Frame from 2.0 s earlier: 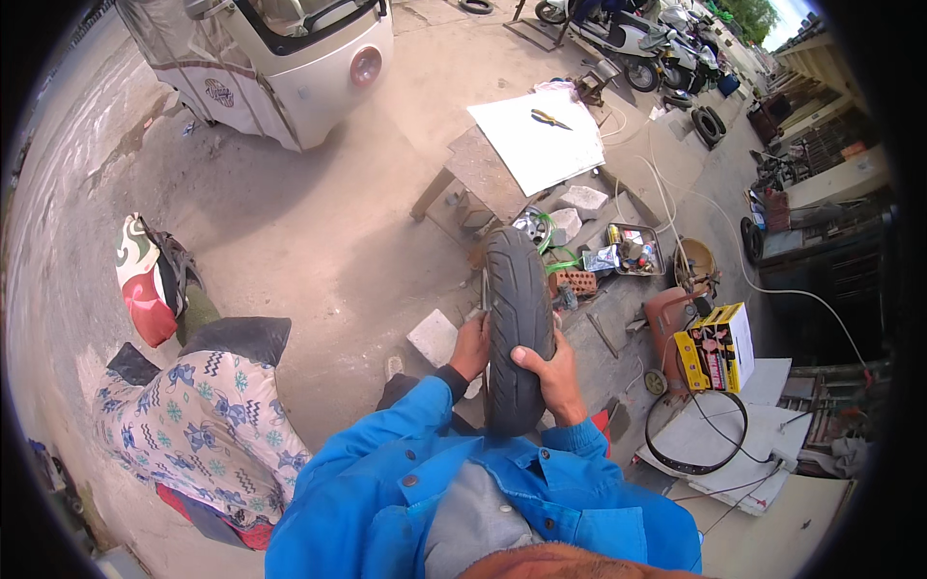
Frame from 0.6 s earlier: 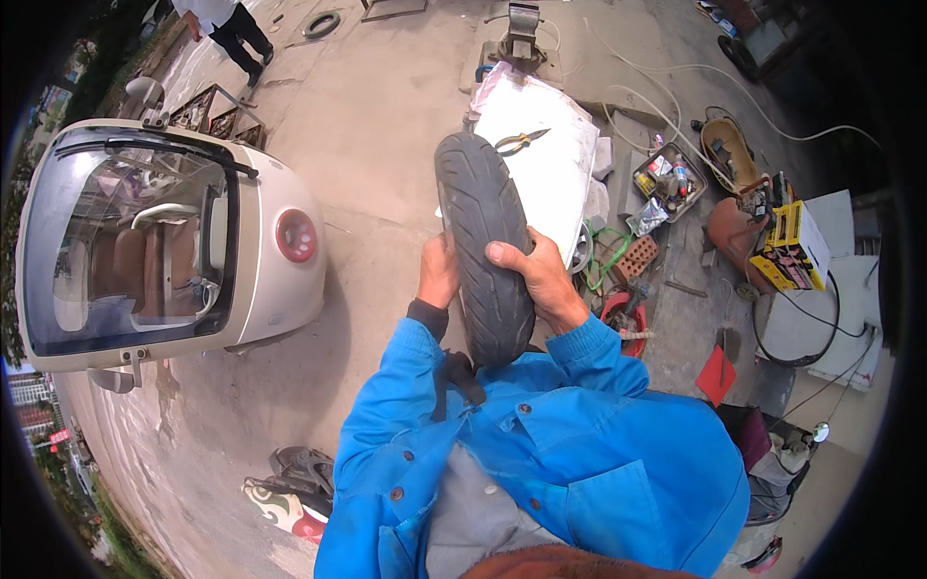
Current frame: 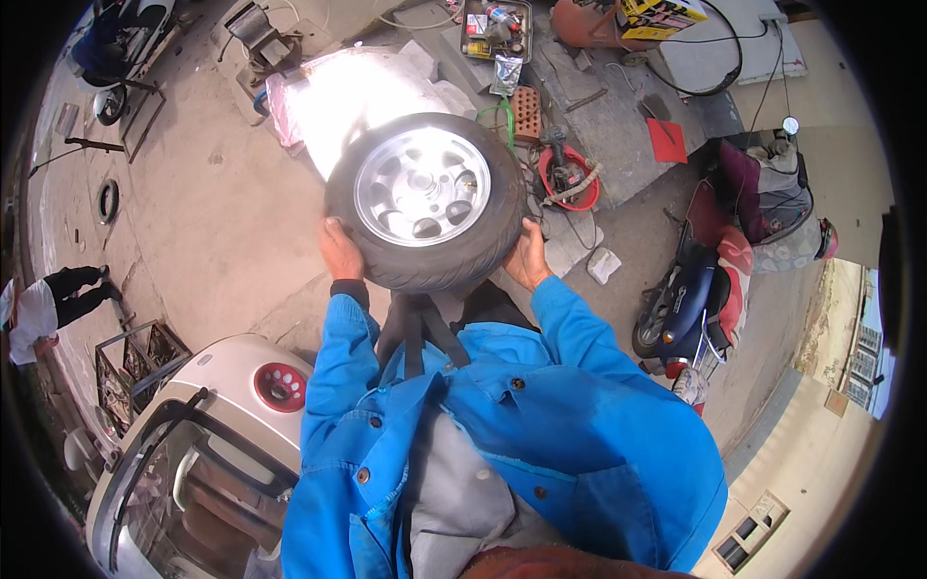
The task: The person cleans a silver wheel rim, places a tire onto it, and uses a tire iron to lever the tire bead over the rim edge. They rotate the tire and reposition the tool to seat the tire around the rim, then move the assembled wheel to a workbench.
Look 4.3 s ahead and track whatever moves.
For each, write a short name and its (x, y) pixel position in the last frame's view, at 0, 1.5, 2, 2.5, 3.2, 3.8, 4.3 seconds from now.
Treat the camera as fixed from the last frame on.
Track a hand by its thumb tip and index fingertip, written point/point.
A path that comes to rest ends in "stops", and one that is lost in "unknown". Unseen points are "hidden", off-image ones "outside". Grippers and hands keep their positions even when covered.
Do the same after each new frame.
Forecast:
left hand: (330, 218)/(331, 209) (312, 163)/(312, 153) (236, 321)/(240, 322) (209, 226)/(215, 229) (131, 159)/(133, 162) (125, 99)/(126, 102) (142, 25)/(142, 27)
right hand: (527, 215)/(494, 216) (499, 232)/(545, 207) (508, 212)/(535, 196) (543, 83)/(547, 84) unknown

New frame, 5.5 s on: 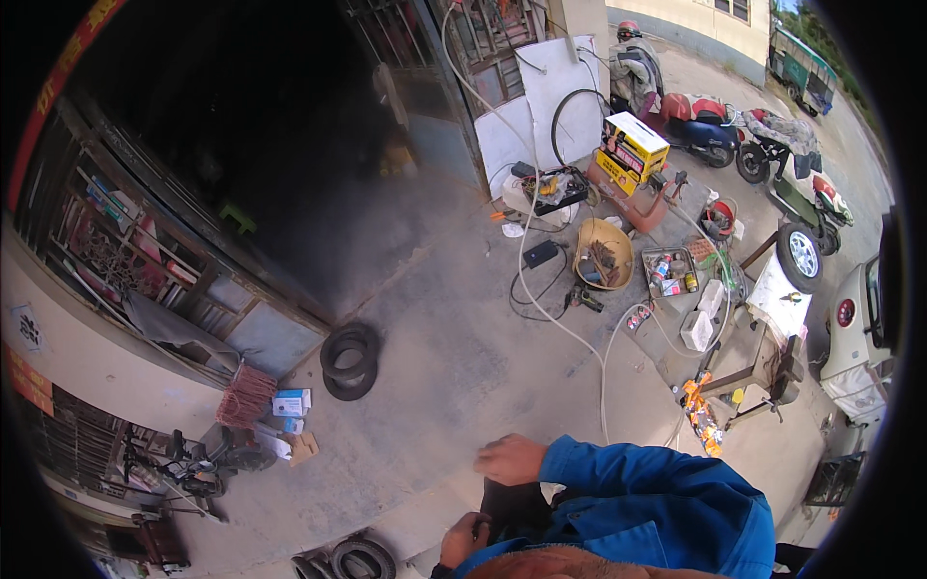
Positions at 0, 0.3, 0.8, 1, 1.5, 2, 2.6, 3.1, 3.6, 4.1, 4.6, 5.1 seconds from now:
pink tire inflator with gauge and hose: (458, 6) (458, 6) (458, 6) (458, 6) (472, 7) outside (544, 32) (509, 309) (507, 511) outside outside outside
left hand: (488, 523)/(487, 518) (431, 434)/(434, 430) (444, 119)/(450, 117) (448, 68)/(454, 67) (464, 19)/(456, 20) (480, 0)/(479, 6) (503, 48)/(524, 42) (495, 264)/(517, 269) (541, 469)/(559, 500) (619, 553)/(633, 563) (679, 574)/(683, 574) (721, 542)/(723, 543)
right hand: (488, 472)/(488, 469) (499, 377)/(499, 378) (628, 420)/(630, 424) (602, 378)/(604, 383) (614, 279)/(618, 281) (403, 366)/(404, 371) (558, 223)/(562, 221) (532, 413)/(540, 395) outside/(497, 576) outside unknown

